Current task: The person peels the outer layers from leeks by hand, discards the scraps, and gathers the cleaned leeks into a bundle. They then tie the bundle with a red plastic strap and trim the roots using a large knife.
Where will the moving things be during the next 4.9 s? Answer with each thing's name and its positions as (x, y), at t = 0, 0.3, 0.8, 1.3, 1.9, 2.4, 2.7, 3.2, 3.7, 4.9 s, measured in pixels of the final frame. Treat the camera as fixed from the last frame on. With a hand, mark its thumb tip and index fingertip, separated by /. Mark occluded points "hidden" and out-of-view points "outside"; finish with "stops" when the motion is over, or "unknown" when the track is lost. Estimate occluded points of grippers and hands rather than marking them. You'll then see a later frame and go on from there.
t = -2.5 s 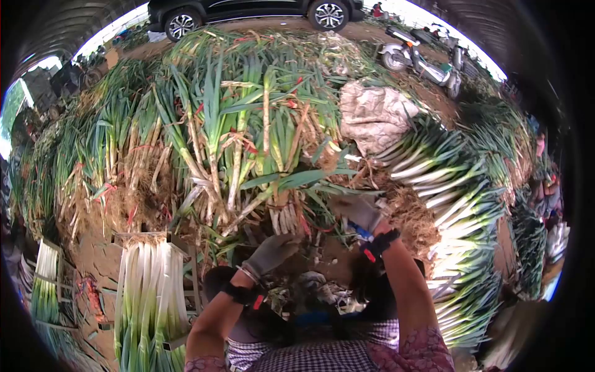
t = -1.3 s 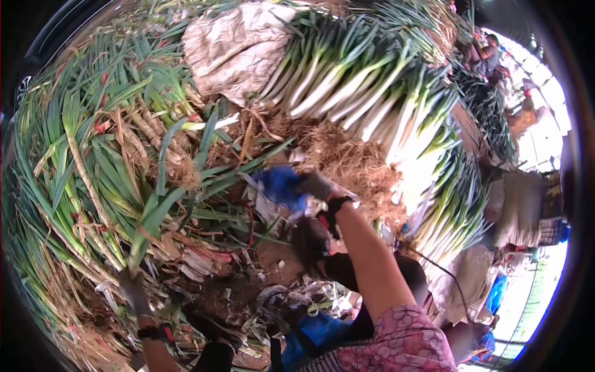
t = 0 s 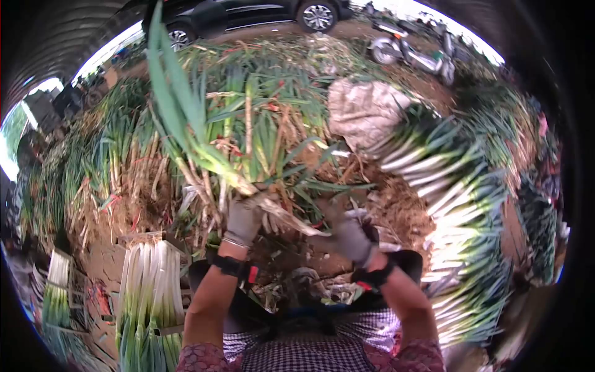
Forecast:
leek with long green leaves: (232, 177) (215, 191) (193, 193) (172, 205) (204, 201) (218, 193) (215, 197) (198, 195) (205, 193) (188, 195)
left hand: (262, 195)/(263, 186) (213, 187)/(222, 181) (200, 187)/(202, 183) (170, 192)/(176, 192) (206, 192)/(211, 189) (221, 189)/(224, 183) (219, 187)/(218, 184) (197, 185)/(198, 182) (204, 188)/(209, 182) (183, 185)/(192, 184)
right hand: (321, 229)/(323, 210) (267, 246)/(266, 234) (204, 197)/(203, 190) (251, 232)/(250, 214) (242, 257)/(239, 256) (236, 214)/(236, 201) (232, 216)/(231, 203) (246, 259)/(248, 252) (220, 211)/(222, 195) (277, 263)/(274, 257)

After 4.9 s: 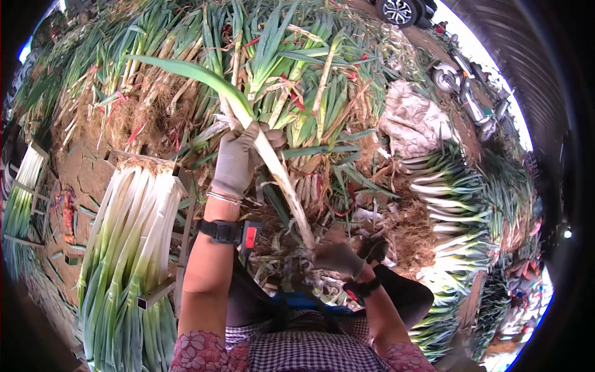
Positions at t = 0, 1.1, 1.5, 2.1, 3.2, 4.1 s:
leek with long green leaves: (259, 141) (288, 145) (280, 157) (289, 160) (249, 159) (237, 136)
left hand: (256, 124)/(268, 127) (289, 144)/(297, 137) (285, 140)/(283, 134) (294, 140)/(291, 135) (252, 136)/(251, 137) (237, 137)/(248, 136)
right hand: (316, 254)/(317, 246) (301, 189)/(308, 178) (302, 208)/(307, 199) (290, 187)/(301, 178) (333, 272)/(337, 263) (311, 262)/(312, 251)

